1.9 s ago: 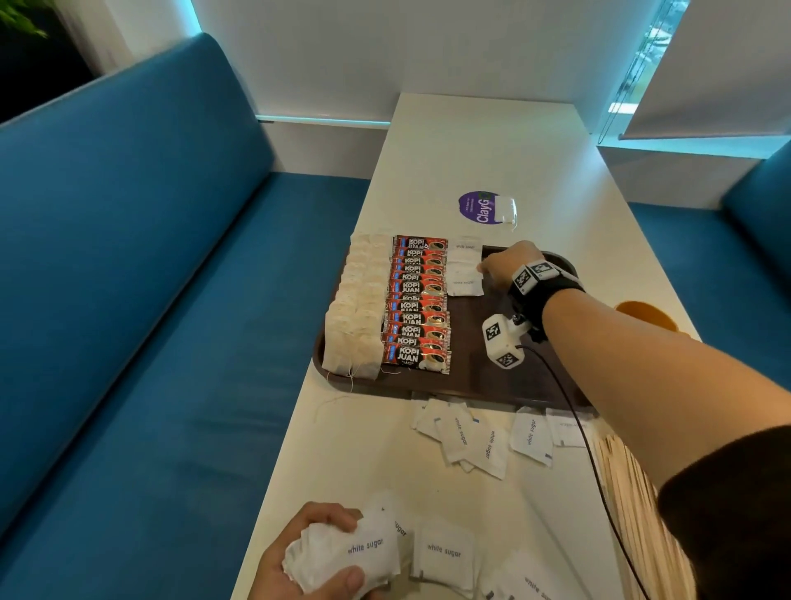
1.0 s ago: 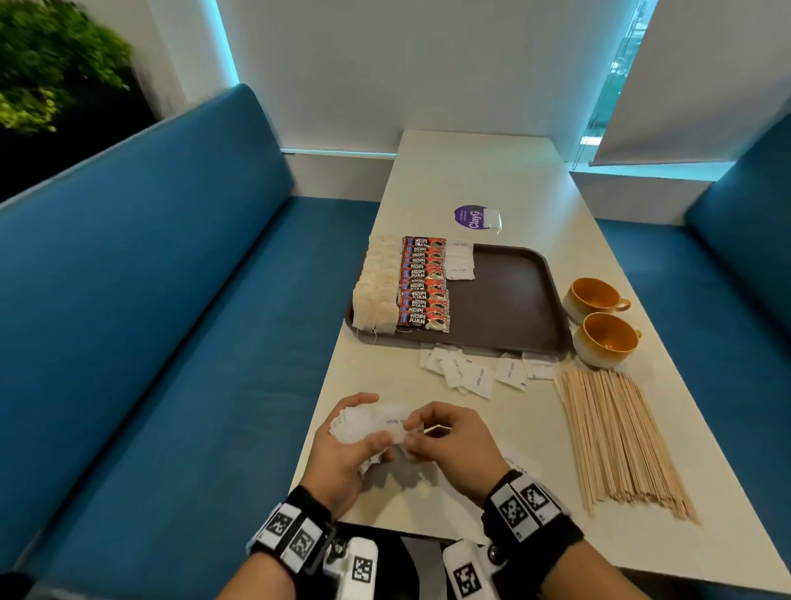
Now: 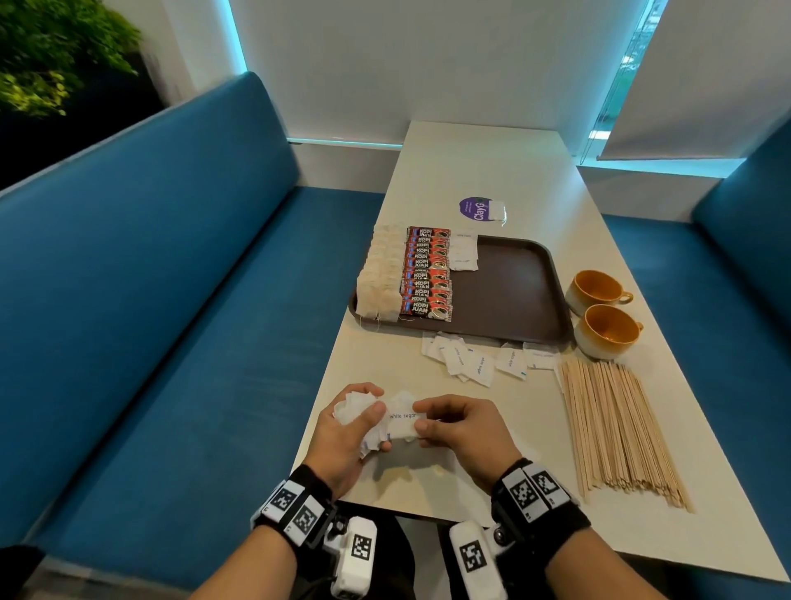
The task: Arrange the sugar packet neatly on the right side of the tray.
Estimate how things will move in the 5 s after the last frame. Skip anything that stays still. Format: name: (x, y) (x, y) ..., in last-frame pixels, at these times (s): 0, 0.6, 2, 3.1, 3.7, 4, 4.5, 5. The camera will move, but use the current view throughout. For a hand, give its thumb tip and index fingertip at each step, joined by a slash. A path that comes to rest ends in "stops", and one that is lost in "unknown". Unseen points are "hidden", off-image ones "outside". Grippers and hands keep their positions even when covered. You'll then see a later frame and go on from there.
stack of white sugar packets: (361, 418) (370, 413) (374, 409) (363, 436) (360, 435) (356, 426) (356, 421) (367, 414)
white sugar packet: (404, 417) (473, 286) (463, 268) (463, 268) (463, 268) (463, 268) (463, 268) hidden
white sugar packet: hidden hidden (391, 404) (413, 416) (406, 420) (404, 430) (432, 383) (470, 260)
left hand: (386, 403)/(379, 393) (390, 422)/(384, 388) (399, 417)/(386, 382) (396, 439)/(380, 414) (394, 437)/(378, 414) (388, 416)/(372, 402) (358, 403)/(366, 391) (390, 425)/(380, 389)
right hand: (418, 428)/(416, 413) (484, 301)/(487, 286) (459, 316)/(456, 309) (428, 432)/(440, 414) (413, 446)/(416, 422) (411, 455)/(412, 434) (444, 396)/(443, 379) (481, 268)/(481, 260)

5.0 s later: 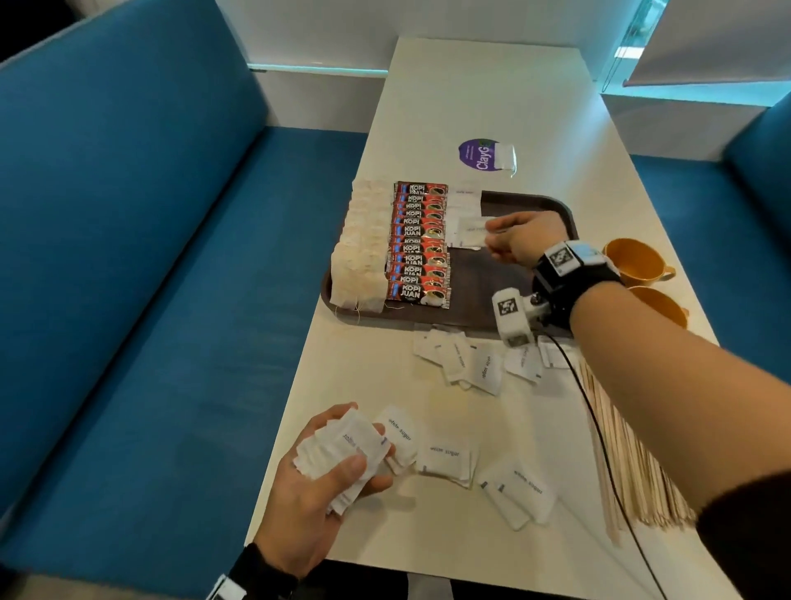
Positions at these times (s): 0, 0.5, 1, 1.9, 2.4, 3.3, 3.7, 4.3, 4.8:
stack of white sugar packets: (341, 454) (344, 452) (350, 455) (341, 471) (343, 463) (330, 464) (334, 478) (334, 470) (335, 458)
white sugar packet: (473, 230) (462, 244) stops
white sugar packet: hidden hidden (370, 439) (372, 447) (385, 440) (378, 444) (380, 457) (403, 435) (481, 250)
left hand: (370, 471)/(360, 414) (374, 480)/(365, 423) (373, 464)/(363, 417) (354, 433)/(362, 428) (377, 473)/(362, 430) (370, 476)/(357, 427) (358, 440)/(359, 442) (371, 463)/(354, 435) (354, 471)/(354, 414)
right hand: (487, 240)/(487, 231) (469, 249)/(472, 241) (443, 321)/(440, 318) (390, 472)/(388, 461) (405, 456)/(409, 451) (402, 465)/(406, 447) (396, 486)/(391, 445) (422, 455)/(416, 426) (495, 263)/(495, 250)

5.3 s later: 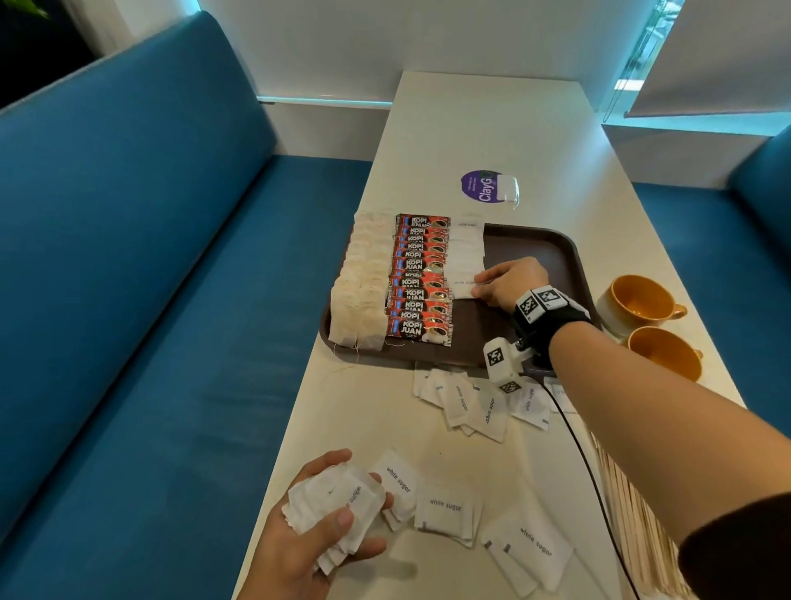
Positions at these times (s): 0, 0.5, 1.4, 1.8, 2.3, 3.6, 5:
white sugar packet: hidden (356, 502) (394, 516) (382, 517) (388, 521) (484, 292) (471, 324)
white sugar packet: hidden hidden hidden hidden hidden (350, 509) (376, 496)
left hand: (363, 550)/(360, 467) (360, 526)/(357, 467) (335, 483)/(360, 475) (375, 540)/(358, 481) (372, 547)/(359, 488) (367, 555)/(369, 481) (376, 524)/(364, 480)
right hand: (472, 289)/(476, 281) (477, 285)/(474, 281) (430, 523)/(417, 516) (418, 535)/(404, 518) (415, 537)/(409, 485) (497, 297)/(496, 286) (390, 530)/(399, 503)

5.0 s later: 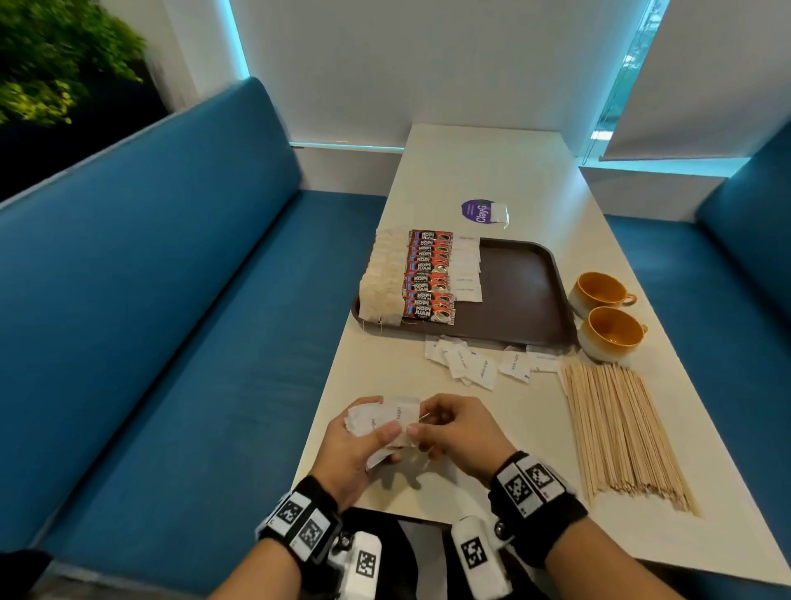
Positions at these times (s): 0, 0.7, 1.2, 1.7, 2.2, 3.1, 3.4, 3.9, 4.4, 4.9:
white sugar packet: (399, 414) (410, 417) (409, 421) (425, 397) (472, 286) (469, 301) stops
white sugar packet: hidden hidden hidden hidden hidden (392, 407) (404, 413) (423, 432) (422, 430) (408, 439)
left hand: (400, 427)/(390, 405) (403, 438)/(392, 401) (392, 421)/(388, 419) (368, 391)/(388, 410) (393, 437)/(391, 393) (396, 433)/(393, 400) (398, 430)/(391, 406) (385, 415)/(389, 411) (408, 443)/(396, 416) (392, 416)/(399, 422)
right hand: (410, 434)/(416, 420) (426, 421)/(428, 412) (429, 437)/(420, 413) (437, 409)/(434, 391) (487, 295)/(486, 285) (479, 303)/(477, 301) (453, 379)/(450, 374) (435, 439)/(433, 436) (438, 438)/(448, 427) (422, 455)/(414, 427)

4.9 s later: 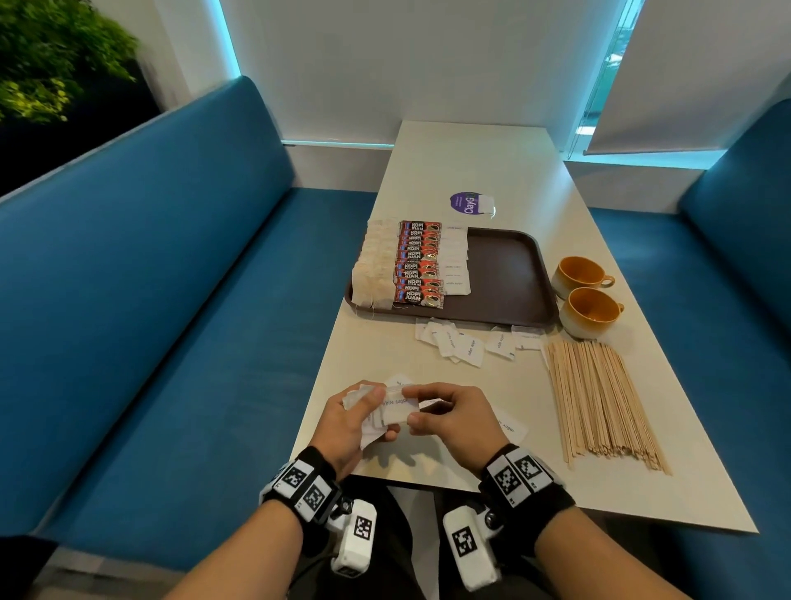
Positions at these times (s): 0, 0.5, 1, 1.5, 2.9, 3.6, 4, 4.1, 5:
stack of white sugar packets: (367, 411) (365, 403) (370, 399) (372, 399) (361, 399) (360, 399) (365, 395) stops
white sugar packet: (398, 405) (408, 392) (464, 277) (453, 287) (454, 290) (454, 290) hidden hidden hidden
white sugar packet: hidden hidden hidden (380, 395) (402, 393) (437, 358) (464, 289) (460, 294) (456, 298)
white sugar packet: hidden hidden hidden hidden hidden hidden (374, 386) (376, 383) (390, 384)
left hand: (383, 388)/(391, 395) (394, 404)/(386, 387) (389, 406)/(384, 375) (392, 404)/(383, 378) (385, 400)/(378, 384) (385, 397)/(377, 374) (382, 406)/(377, 370) (384, 404)/(378, 370) (392, 395)/(384, 382)
right hand: (412, 423)/(405, 396) (421, 410)/(420, 387) (473, 289)/(476, 279) (459, 295)/(461, 290) (425, 402)/(434, 409) (447, 367)/(448, 352) (473, 299)/(475, 290) (469, 301)/(470, 293) (416, 357)/(415, 355)

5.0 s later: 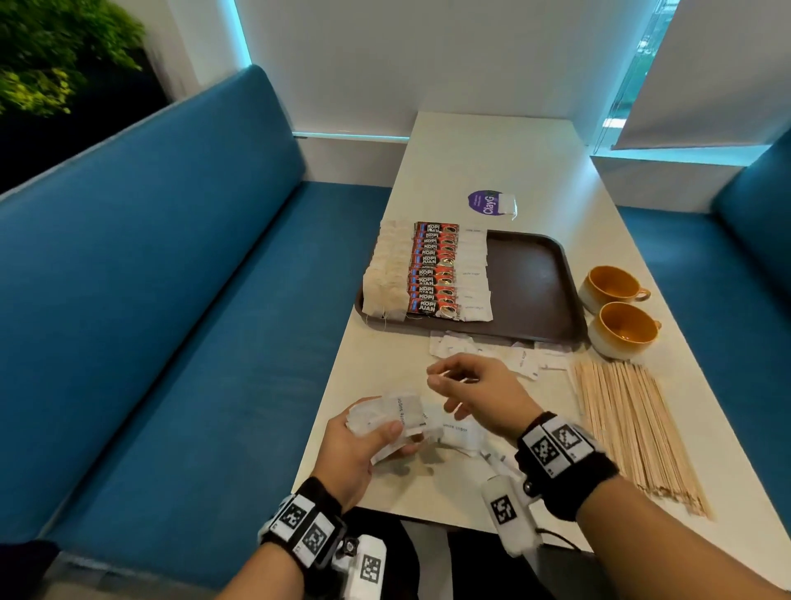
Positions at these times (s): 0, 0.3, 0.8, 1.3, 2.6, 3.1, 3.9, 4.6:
white sugar packet: (403, 412) (418, 415) (414, 422) (418, 418) (478, 306) (475, 317) (479, 323) (479, 323)
white sugar packet: hidden hidden hidden hidden (394, 415) (394, 416) (409, 420) (419, 408)
left hand: (405, 423)/(396, 404) (400, 421)/(391, 403) (410, 441)/(392, 403) (409, 440)/(393, 402) (399, 424)/(393, 395) (399, 427)/(393, 396) (402, 424)/(394, 403) (377, 399)/(397, 407)
right hand: (432, 381)/(431, 377) (428, 427)/(438, 423) (435, 424)/(435, 438) (440, 431)/(439, 431) (490, 312)/(490, 304) (483, 319)/(483, 317) (422, 428)/(424, 415) (444, 406)/(433, 402)

